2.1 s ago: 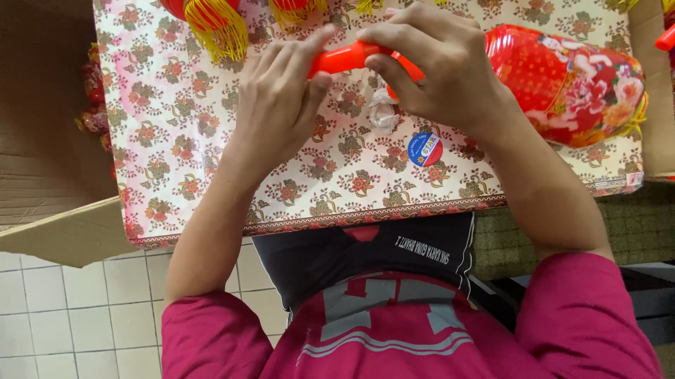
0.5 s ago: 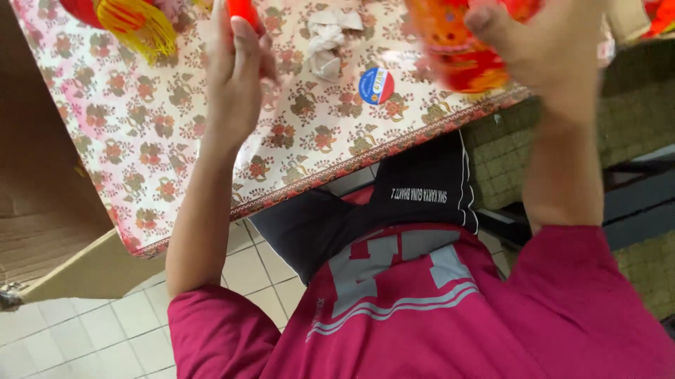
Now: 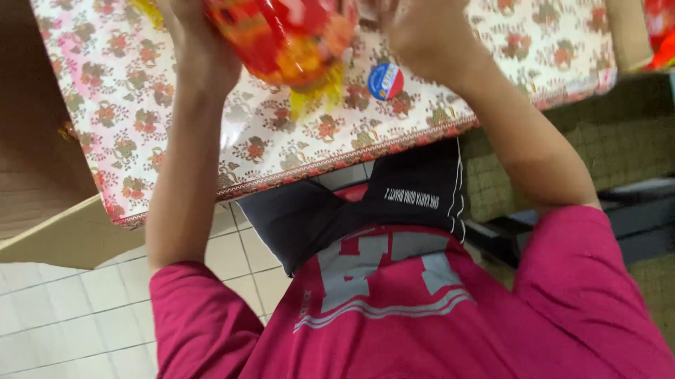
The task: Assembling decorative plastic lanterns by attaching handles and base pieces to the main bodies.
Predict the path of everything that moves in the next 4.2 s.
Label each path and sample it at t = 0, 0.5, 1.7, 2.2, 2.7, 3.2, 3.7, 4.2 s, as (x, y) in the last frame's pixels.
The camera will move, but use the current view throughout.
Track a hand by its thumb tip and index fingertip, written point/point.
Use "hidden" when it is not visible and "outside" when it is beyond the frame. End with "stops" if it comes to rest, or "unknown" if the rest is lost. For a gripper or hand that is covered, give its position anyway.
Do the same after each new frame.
red plastic lantern with yellow tassel: hidden (269, 14) outside outside outside (302, 2) outside outside
crumpled white tissue: (368, 13) hidden outside outside outside outside outside outside
right hand: outside/(401, 42) outside outside (298, 80)/(260, 58) outside (347, 3)/outside (297, 71)/outside outside

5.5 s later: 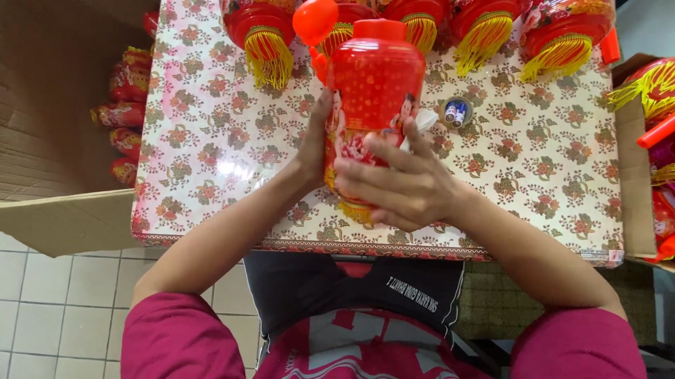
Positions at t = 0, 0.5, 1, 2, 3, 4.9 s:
red plastic lantern with yellow tassel: (372, 111) (385, 124) (397, 143) (420, 133) (280, 58) hidden
red lantern handle stick: (320, 67) (336, 83) (349, 96) (354, 104) (192, 35) hidden
crumpled white tissue: (422, 124) (433, 121) (446, 118) (501, 91) (368, 112) (394, 130)
left hand: (327, 91)/(381, 94) (339, 107)/(376, 100) (374, 133)/(379, 111) (379, 153)/(382, 92) (260, 56)/(271, 45) unknown
right hand: (369, 220)/(339, 184) (420, 115)/(451, 61) (439, 147)/(466, 45) (505, 109)/(503, 48) (388, 131)/(372, 96) unknown

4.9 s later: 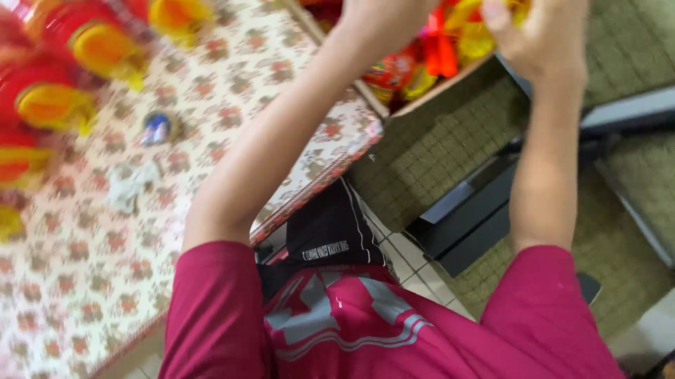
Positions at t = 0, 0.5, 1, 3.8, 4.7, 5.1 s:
red lantern handle tube: hidden hidden hidden (128, 168) (99, 190) (105, 185)
red lantern handle cap: hidden hidden hidden (96, 194) (88, 204) (83, 208)

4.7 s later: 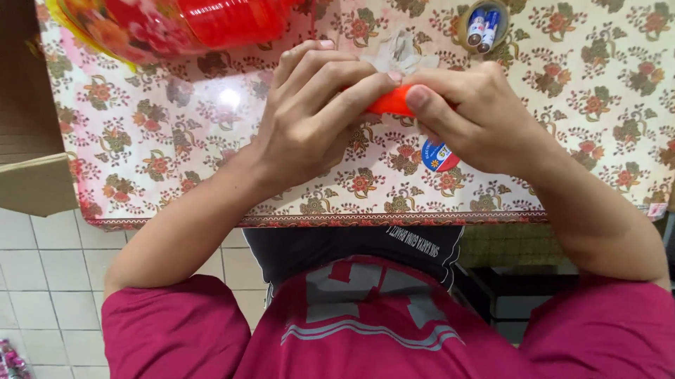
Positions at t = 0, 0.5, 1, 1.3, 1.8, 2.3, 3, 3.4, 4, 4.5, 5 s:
red lantern handle tube: (401, 100) (408, 98) (405, 81) (427, 66) (415, 59) outside outside (391, 11) (372, 36) (383, 39) (373, 77)
red lantern handle cap: (371, 103) (353, 99) (350, 82) (377, 69) (358, 62) (346, 39) (324, 1) (334, 32) hidden hidden hidden
blue and white AA battery: (476, 28) (476, 28) (476, 28) hidden hidden hidden hidden hidden hidden (470, 24) outside
left hand: (378, 104)/(390, 77) (377, 110)/(365, 81) (370, 92)/(368, 68) (398, 82)/(390, 53) (382, 71)/(376, 35) outside (350, 13)/outside (324, 0)/(322, 36) (384, 59)/(376, 37) (388, 60)/(388, 19) (386, 54)/(375, 45)
right hand: (408, 93)/(405, 118) (375, 107)/(395, 71) (377, 90)/(401, 68) (425, 68)/(421, 43) (411, 71)/(420, 31) outside (394, 2)/outside (416, 14)/(419, 8) (380, 49)/(391, 10) (442, 48)/(463, 14) outside

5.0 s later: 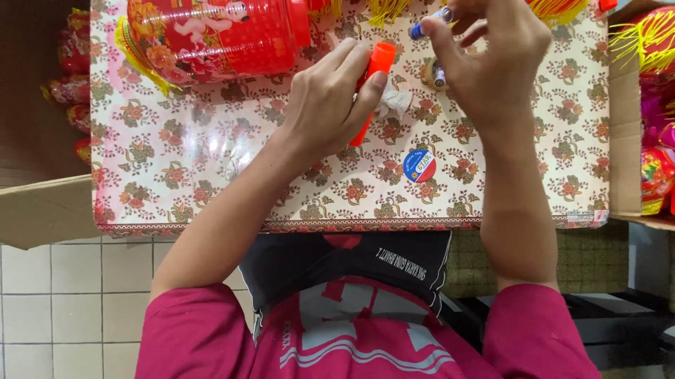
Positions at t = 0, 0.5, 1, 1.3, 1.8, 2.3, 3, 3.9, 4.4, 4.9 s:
red lantern handle tube: (371, 89) (383, 60) (375, 59) (375, 61) (374, 50) (379, 54) (381, 59) (413, 34) (400, 43) (400, 40)
blue and white AA battery: (430, 23) (429, 47) (398, 63) (400, 67) hidden hidden hidden hidden hidden hidden
blue and white AA battery: (439, 73) (439, 73) (439, 73) (439, 73) (439, 73) (437, 28) (403, 56) (386, 34) (378, 24) hidden
left hand: (381, 71)/(372, 69) (389, 75)/(384, 48) (383, 63)/(386, 32) (383, 60)/(388, 33) (377, 55)/(379, 24) (384, 63)/(383, 29) (388, 68)/(392, 32) (369, 52)/outside (378, 56)/(367, 20) (373, 56)/(373, 28)
right hand: (422, 15)/(452, 22) (456, 46)/(473, 51) (392, 73)/(408, 66) (394, 77)/(409, 71) (429, 57)/(438, 50) (445, 23)/(455, 26) (401, 60)/(418, 53) (401, 46)/(417, 20) (392, 47)/(394, 15) (413, 38)/(385, 20)

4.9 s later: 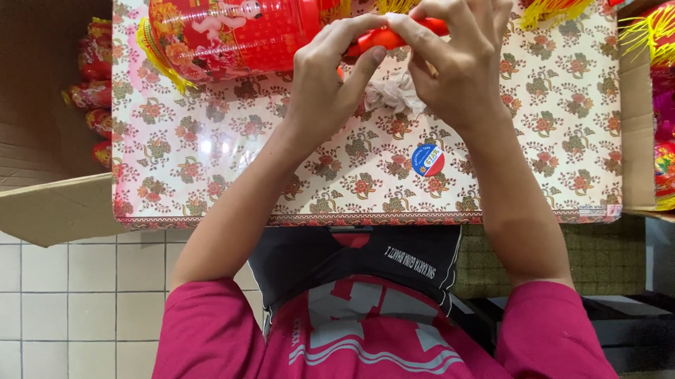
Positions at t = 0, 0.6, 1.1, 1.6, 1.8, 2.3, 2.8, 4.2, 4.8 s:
red lantern handle tube: (409, 33) (388, 40) (379, 39) (391, 53) (389, 53) (385, 53) (386, 59) (412, 64) (401, 49)
red lantern handle cap: (365, 43) (355, 39) (346, 39) (354, 46) (358, 52) (358, 54) (360, 57) (352, 55) (345, 45)
left hand: (383, 48)/(383, 21) (374, 41)/(373, 27) (375, 45)/(370, 27) (377, 49)/(377, 31) (379, 60)/(383, 41) (378, 63)/(382, 45) (380, 67)/(386, 40) (387, 71)/(375, 52) (373, 58)/(363, 34)
right hand: (422, 32)/(394, 14) (393, 43)/(394, 24) (385, 49)/(389, 32) (371, 62)/(387, 32) (388, 57)/(387, 30) (389, 56)/(387, 41) (393, 56)/(390, 33) (384, 74)/(399, 43) (402, 56)/(405, 31)

